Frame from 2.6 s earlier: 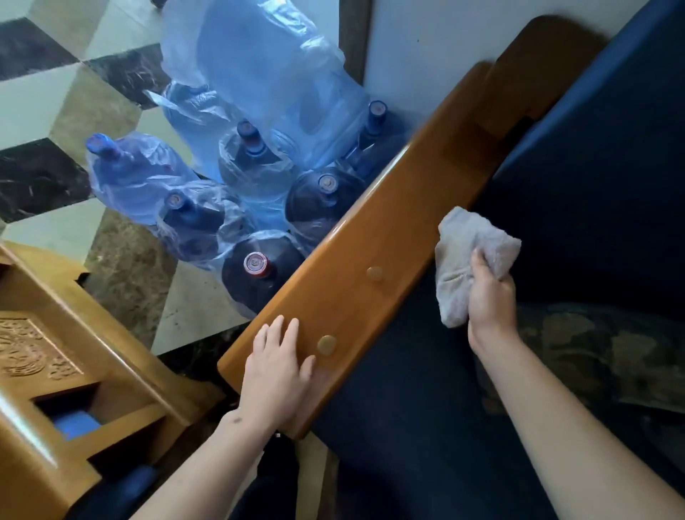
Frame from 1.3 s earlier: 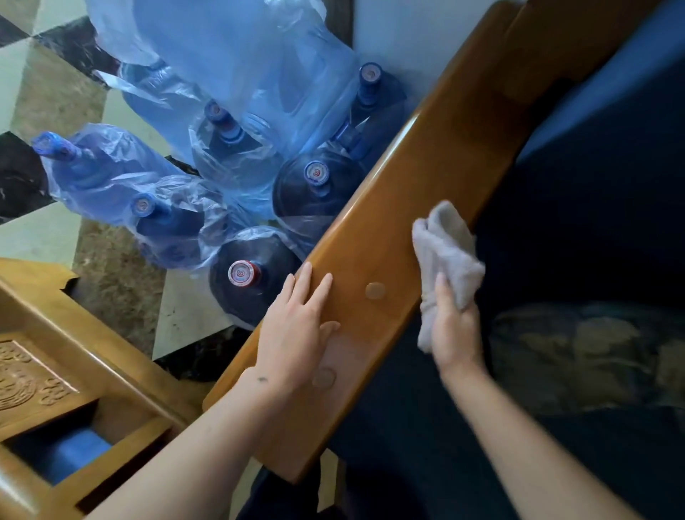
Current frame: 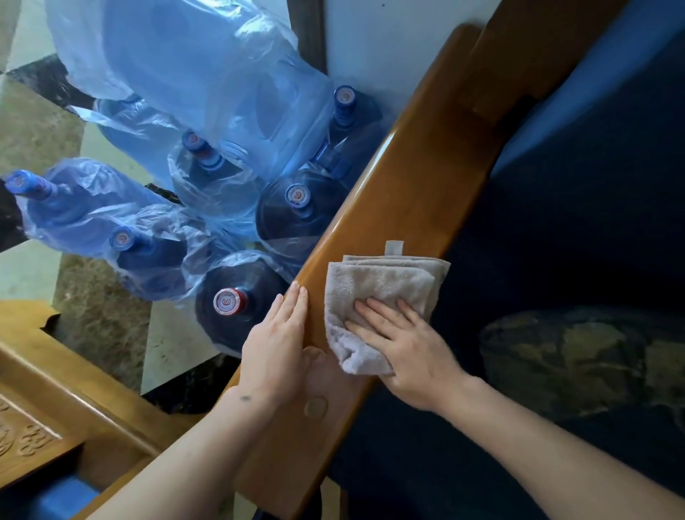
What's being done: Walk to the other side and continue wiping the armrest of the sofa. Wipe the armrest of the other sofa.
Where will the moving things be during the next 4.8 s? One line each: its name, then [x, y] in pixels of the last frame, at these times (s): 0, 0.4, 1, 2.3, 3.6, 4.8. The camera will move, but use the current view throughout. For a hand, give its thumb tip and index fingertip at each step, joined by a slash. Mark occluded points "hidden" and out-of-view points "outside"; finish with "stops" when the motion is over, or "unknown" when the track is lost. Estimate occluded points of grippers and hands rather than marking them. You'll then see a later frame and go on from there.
light gray towel: [382, 306] [395, 199] [450, 137] [325, 346] [358, 300] outside
left hand: [318, 351]/[301, 280] [320, 343]/[302, 277] [321, 346]/[301, 278] [274, 511]/[199, 447] [220, 488]/[191, 447] outside
right hand: [368, 364]/[348, 324] [349, 236]/[355, 203] [410, 156]/[432, 125] [315, 387]/[304, 340] [323, 333]/[340, 283] outside

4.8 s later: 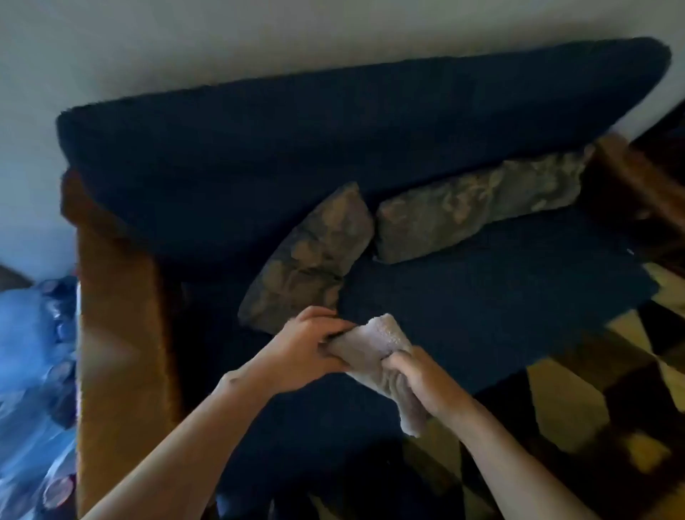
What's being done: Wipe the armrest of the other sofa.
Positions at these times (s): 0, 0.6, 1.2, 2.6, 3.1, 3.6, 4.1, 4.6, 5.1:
light gray towel: [380, 361] outside outside outside outside outside outside [672, 175] [625, 135]
left hand: [349, 368]/[357, 327] outside outside outside outside outside outside outside outside
right hand: [382, 359]/[404, 386] outside outside outside outside outside outside outside/[666, 183] [626, 143]/[611, 134]

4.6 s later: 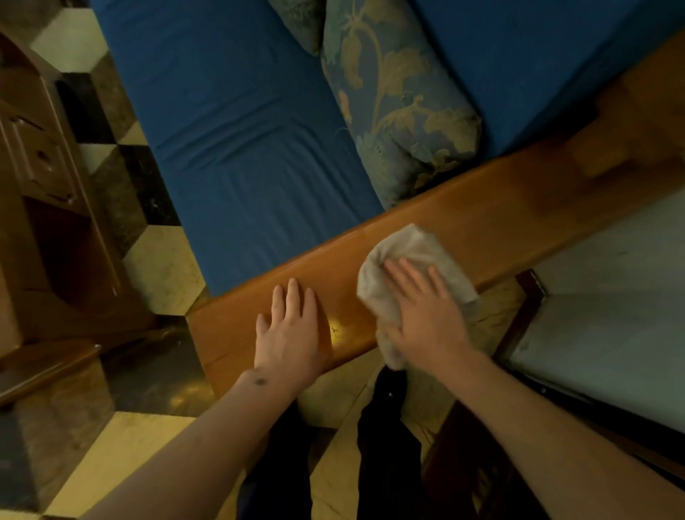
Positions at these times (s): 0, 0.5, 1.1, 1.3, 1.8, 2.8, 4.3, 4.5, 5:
light gray towel: [412, 284] [548, 205] [268, 332] [266, 330] [381, 256] [542, 204] [332, 299] [262, 320] [245, 358]
left hand: [334, 345]/[311, 280] [339, 362]/[315, 260] [242, 405]/[217, 322] [227, 401]/[184, 315] [214, 322]/[197, 304] [401, 291]/[373, 243] [209, 363]/[212, 328] [201, 347]/[197, 311] [216, 426]/[212, 355]
right hand: [380, 315]/[383, 264] [510, 196]/[540, 169] [220, 380]/[222, 326] [250, 378]/[226, 335] [340, 262]/[376, 222] [505, 200]/[540, 175] [273, 337]/[308, 284] [202, 366]/[232, 312] [264, 417]/[230, 385]

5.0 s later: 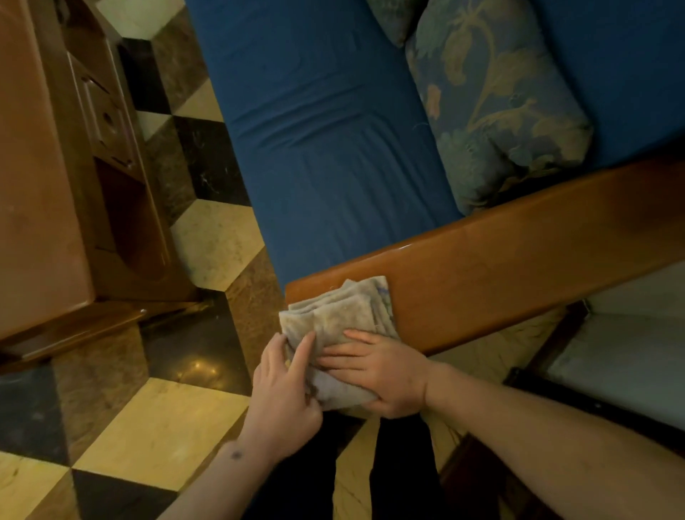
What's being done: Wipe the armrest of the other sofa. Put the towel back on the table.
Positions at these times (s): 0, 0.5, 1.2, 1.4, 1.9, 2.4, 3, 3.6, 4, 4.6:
light gray towel: [340, 338] [460, 283] [615, 235] [531, 266] [318, 330] outside outside outside outside outside
left hand: [316, 400]/[311, 332] [394, 343]/[376, 294] [417, 317]/[395, 276] [401, 312]/[399, 254] [292, 322]/[302, 302] outside outside outside outside outside
right hand: [356, 397]/[323, 363] [478, 331]/[448, 296] [555, 249]/[584, 222] [471, 281]/[498, 253] [285, 317]/[281, 295] outside outside outside outside outside

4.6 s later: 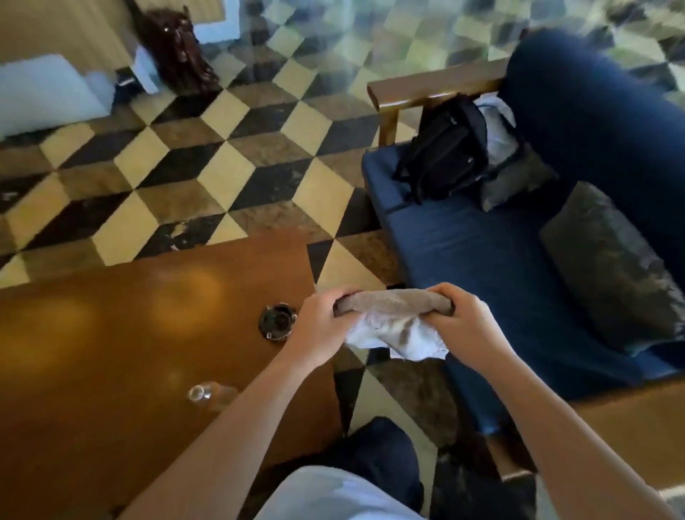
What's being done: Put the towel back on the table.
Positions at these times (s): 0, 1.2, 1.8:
light gray towel: [394, 319] [263, 223] [268, 256]
left hand: [362, 310]/[370, 291] [265, 235]/[257, 233] [292, 263]/[283, 263]
right hand: [429, 312]/[417, 302] [262, 210]/[265, 203] [293, 238]/[283, 242]

